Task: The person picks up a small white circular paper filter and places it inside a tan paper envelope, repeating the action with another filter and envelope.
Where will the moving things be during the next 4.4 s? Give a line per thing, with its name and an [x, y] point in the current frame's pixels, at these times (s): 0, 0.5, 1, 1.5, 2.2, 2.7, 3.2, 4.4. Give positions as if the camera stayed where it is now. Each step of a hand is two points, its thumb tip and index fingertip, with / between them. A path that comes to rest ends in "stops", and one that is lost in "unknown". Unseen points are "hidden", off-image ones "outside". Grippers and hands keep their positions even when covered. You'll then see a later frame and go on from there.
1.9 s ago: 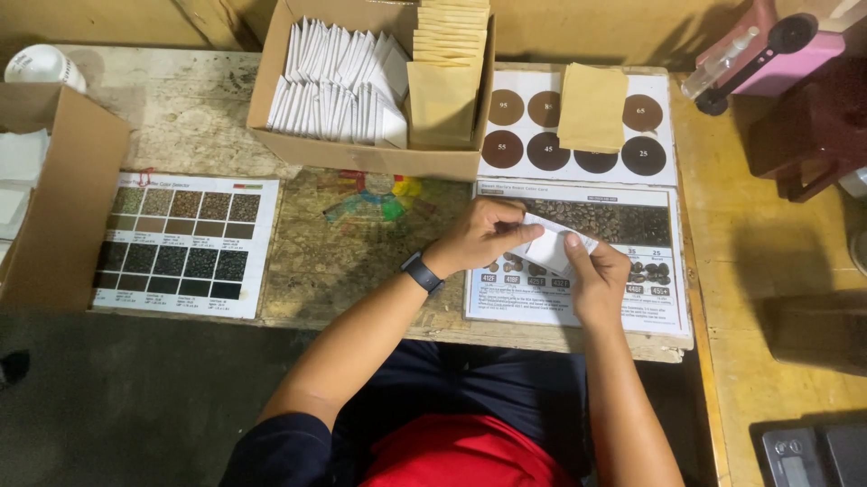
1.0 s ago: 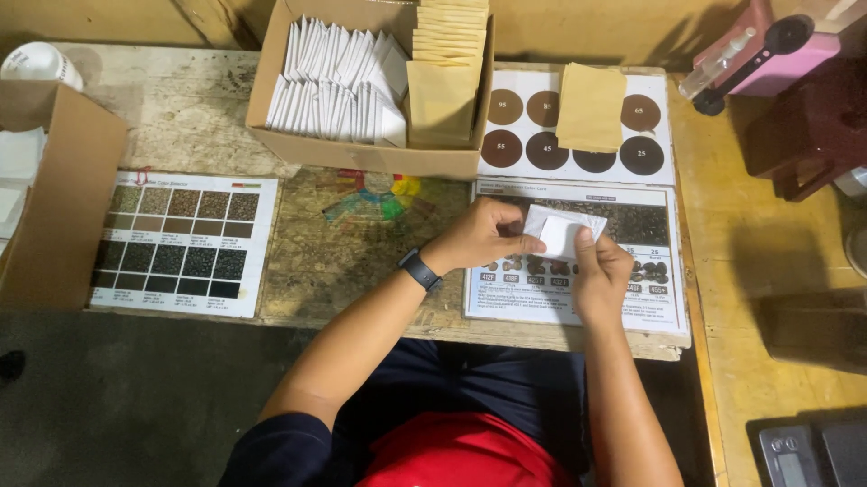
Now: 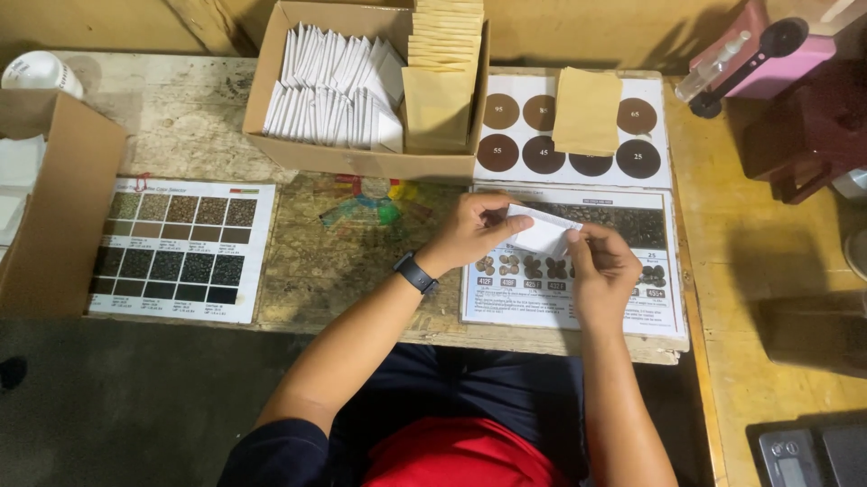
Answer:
white paper filter sachet: [542, 233] [542, 236] [546, 239] [540, 239] [535, 250] [528, 248] [542, 243] [537, 244]
left hand: [530, 221]/[527, 220] [539, 234]/[541, 210] [529, 229]/[535, 219] [539, 240]/[545, 234] [536, 246]/[542, 238] [538, 242]/[541, 237] [533, 233]/[537, 218] [533, 236]/[537, 225]
right hand: [571, 232]/[572, 228] [554, 236]/[556, 230] [547, 241]/[548, 238] [548, 242]/[549, 239] [560, 246]/[558, 245] [550, 247]/[551, 243] [554, 245]/[559, 238] [559, 247]/[559, 244]

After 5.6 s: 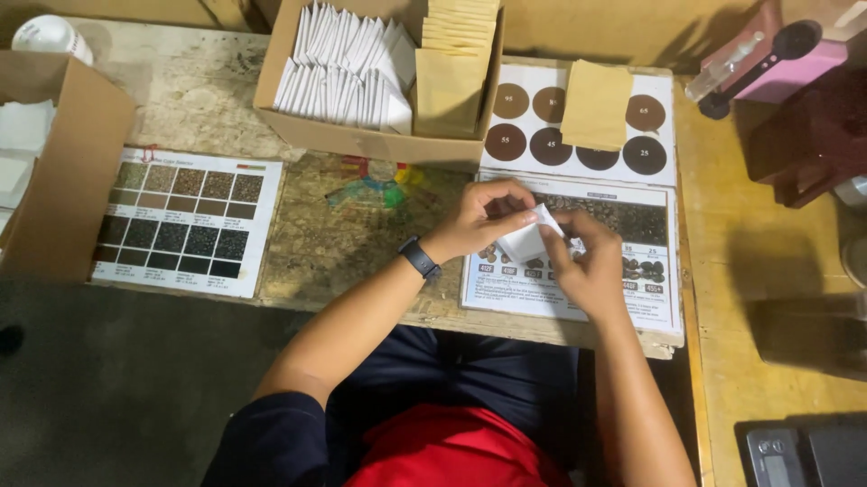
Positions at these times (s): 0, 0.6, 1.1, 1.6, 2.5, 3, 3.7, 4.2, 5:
white paper filter sachet: [531, 235] [543, 204] [559, 209] [555, 191] [544, 217] [558, 224] [565, 225] stops
tan paper envelope: [596, 106] [596, 106] [596, 106] [596, 106] [596, 106] [596, 106] [593, 101] [633, 99] [517, 242]
left hand: [537, 217]/[537, 208] [531, 202]/[532, 195] [542, 220]/[525, 225] [536, 204]/[523, 216] [533, 206]/[534, 201] [527, 210]/[532, 196] [528, 210]/[532, 201] [530, 208]/[533, 203] [528, 261]/[537, 207]
right hand: [542, 226]/[541, 223] [575, 196]/[571, 191] [591, 203]/[581, 207] [566, 203]/[562, 203] [554, 210]/[552, 209] [555, 214]/[571, 199] [601, 146]/[602, 141] [649, 115]/[640, 118] [533, 252]/[531, 260]

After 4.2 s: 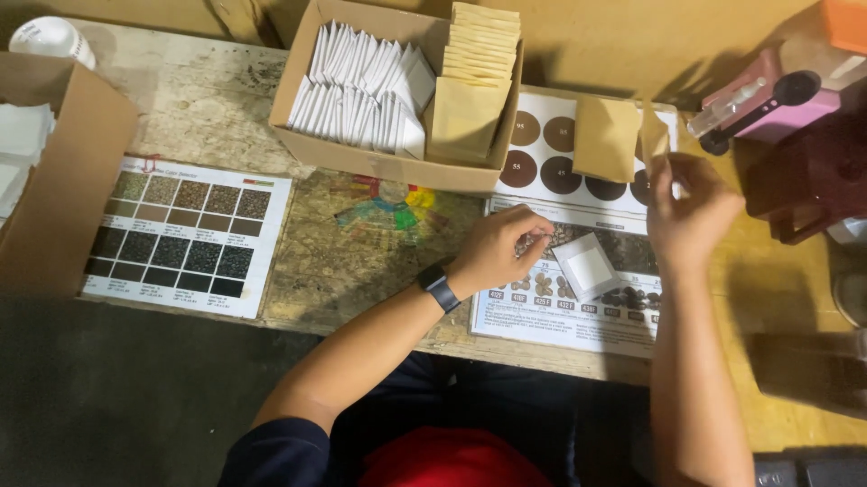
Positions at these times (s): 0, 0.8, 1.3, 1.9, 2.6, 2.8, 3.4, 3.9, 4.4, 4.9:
white paper filter sachet: [587, 266] [587, 266] [587, 266] [587, 266] [587, 266] [587, 266] [587, 266] [587, 266] [596, 269] [653, 287]
tan paper envelope: [654, 141] [538, 277] [544, 277] [543, 279] [553, 277] [558, 276] [560, 279] [552, 264] stops
left hand: [547, 240]/[549, 235] [545, 294]/[558, 242] [541, 296]/[568, 238] [541, 302]/[574, 245] [535, 296]/[579, 235] [530, 295]/[581, 238] [532, 289]/[583, 245] [531, 280]/[569, 236] [531, 270]/[566, 226] [531, 271]/[567, 225]
right hand: [667, 156]/[657, 158] [550, 285]/[547, 292] [563, 282]/[553, 292] [555, 295]/[556, 290] [566, 288]/[551, 293] [579, 290]/[562, 298] [579, 310]/[551, 300] [604, 276]/[593, 277] [575, 286]/[615, 265] [659, 278]/[670, 270]

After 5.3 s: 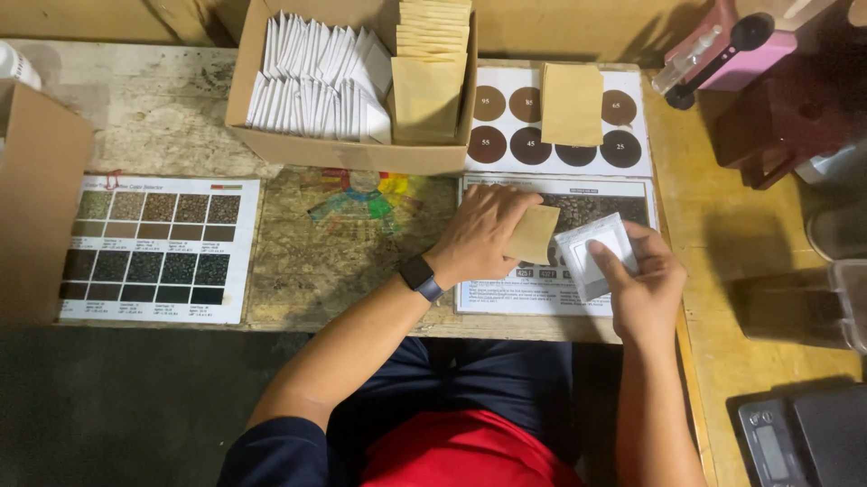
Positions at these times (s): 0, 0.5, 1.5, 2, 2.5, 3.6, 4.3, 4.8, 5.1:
white paper filter sachet: [597, 256] [592, 255] [575, 272] [575, 268] [577, 267] [581, 254] [595, 241] [560, 258] [562, 261]
tan paper envelope: [530, 234] [534, 237] [535, 249] [536, 243] [538, 242] [539, 244] [558, 186] [543, 195] [547, 200]
left hand: [513, 251]/[545, 199] [507, 247]/[546, 202] [508, 264]/[547, 211] [511, 256]/[543, 209] [512, 253]/[542, 207] [511, 258]/[548, 205] [543, 235]/[526, 176] [552, 236]/[546, 226] [542, 245]/[535, 244]
right hand: [586, 245]/[611, 226] [583, 240]/[602, 223] [564, 241]/[571, 230] [572, 241]/[570, 231] [568, 230]/[574, 217] [571, 236]/[569, 227] [580, 230]/[590, 213] [575, 234]/[575, 227] [569, 229]/[565, 232]

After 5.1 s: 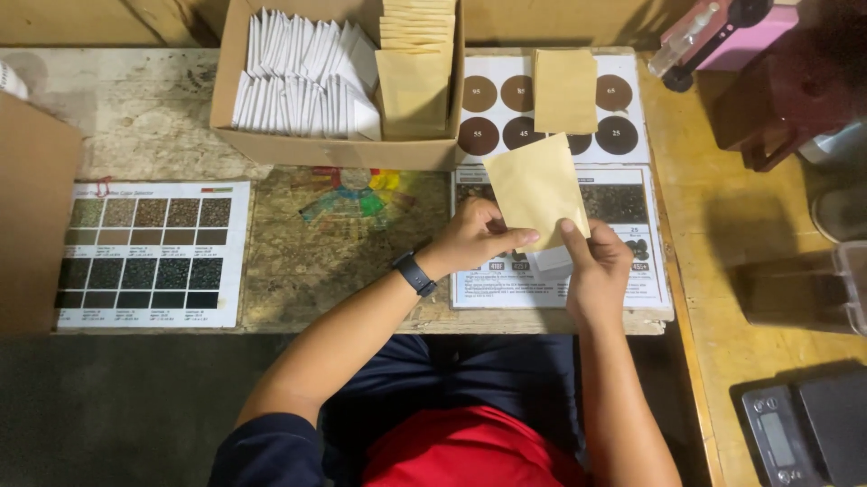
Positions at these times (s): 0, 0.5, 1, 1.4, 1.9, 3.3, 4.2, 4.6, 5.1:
white paper filter sachet: [551, 254] [542, 253] [541, 244] [543, 245] [539, 240] [541, 246] [530, 225] [537, 238] [540, 232]
tan paper envelope: [538, 192] [536, 188] [526, 177] [544, 180] [540, 172] [545, 183] [519, 154] [544, 175] [559, 164]
left hand: [534, 239]/[527, 238] [542, 227]/[539, 227] [529, 225]/[524, 224] [534, 232]/[531, 228] [524, 213]/[524, 218] [528, 224]/[523, 229] [504, 184]/[495, 206] [526, 213]/[514, 231] [534, 220]/[527, 230]
right hand: [561, 221]/[557, 224] [556, 216]/[550, 218] [574, 219]/[571, 213] [569, 211]/[564, 207] [558, 215]/[547, 220] [555, 208]/[550, 207] [526, 219]/[519, 225] [565, 213]/[554, 214] [556, 217]/[546, 221]

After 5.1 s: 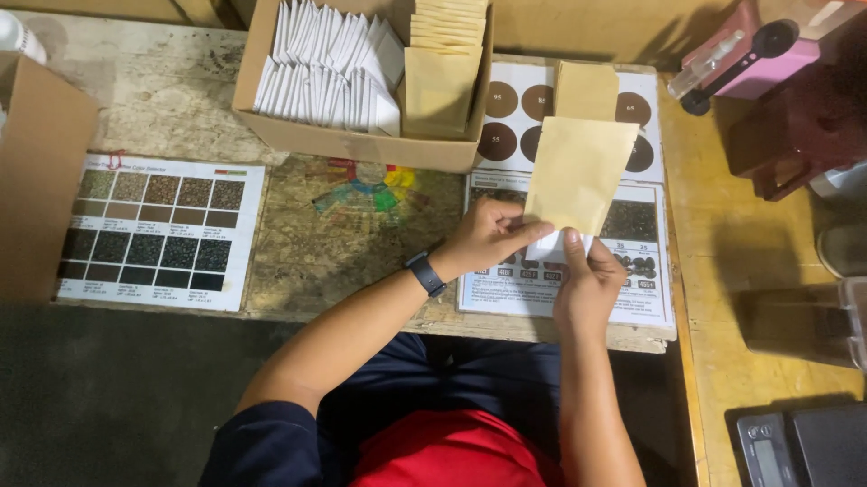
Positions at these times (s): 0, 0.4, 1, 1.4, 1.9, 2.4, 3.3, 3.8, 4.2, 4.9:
white paper filter sachet: [554, 242] [555, 236] [556, 237] [557, 236] [559, 233] [555, 241] [537, 246] [511, 249] [512, 250] [554, 246]
tan paper envelope: [578, 176] [571, 166] [573, 170] [595, 175] [593, 172] [583, 185] [553, 176] [507, 180] [510, 185] [529, 189]
left hand: [550, 230]/[541, 239] [544, 220]/[519, 244] [543, 239]/[523, 246] [554, 248]/[529, 255] [550, 249]/[523, 256] [551, 249]/[513, 261] [532, 214]/[505, 244] [528, 222]/[556, 204] [525, 221]/[558, 194] [515, 207]/[537, 170]
right hand: [571, 228]/[560, 231] [547, 244]/[540, 248] [567, 241]/[550, 249] [583, 229]/[567, 235] [561, 243]/[547, 265] [562, 238]/[548, 255] [539, 246]/[529, 257] [516, 248]/[508, 248] [517, 254]/[507, 253] [562, 245]/[554, 230]

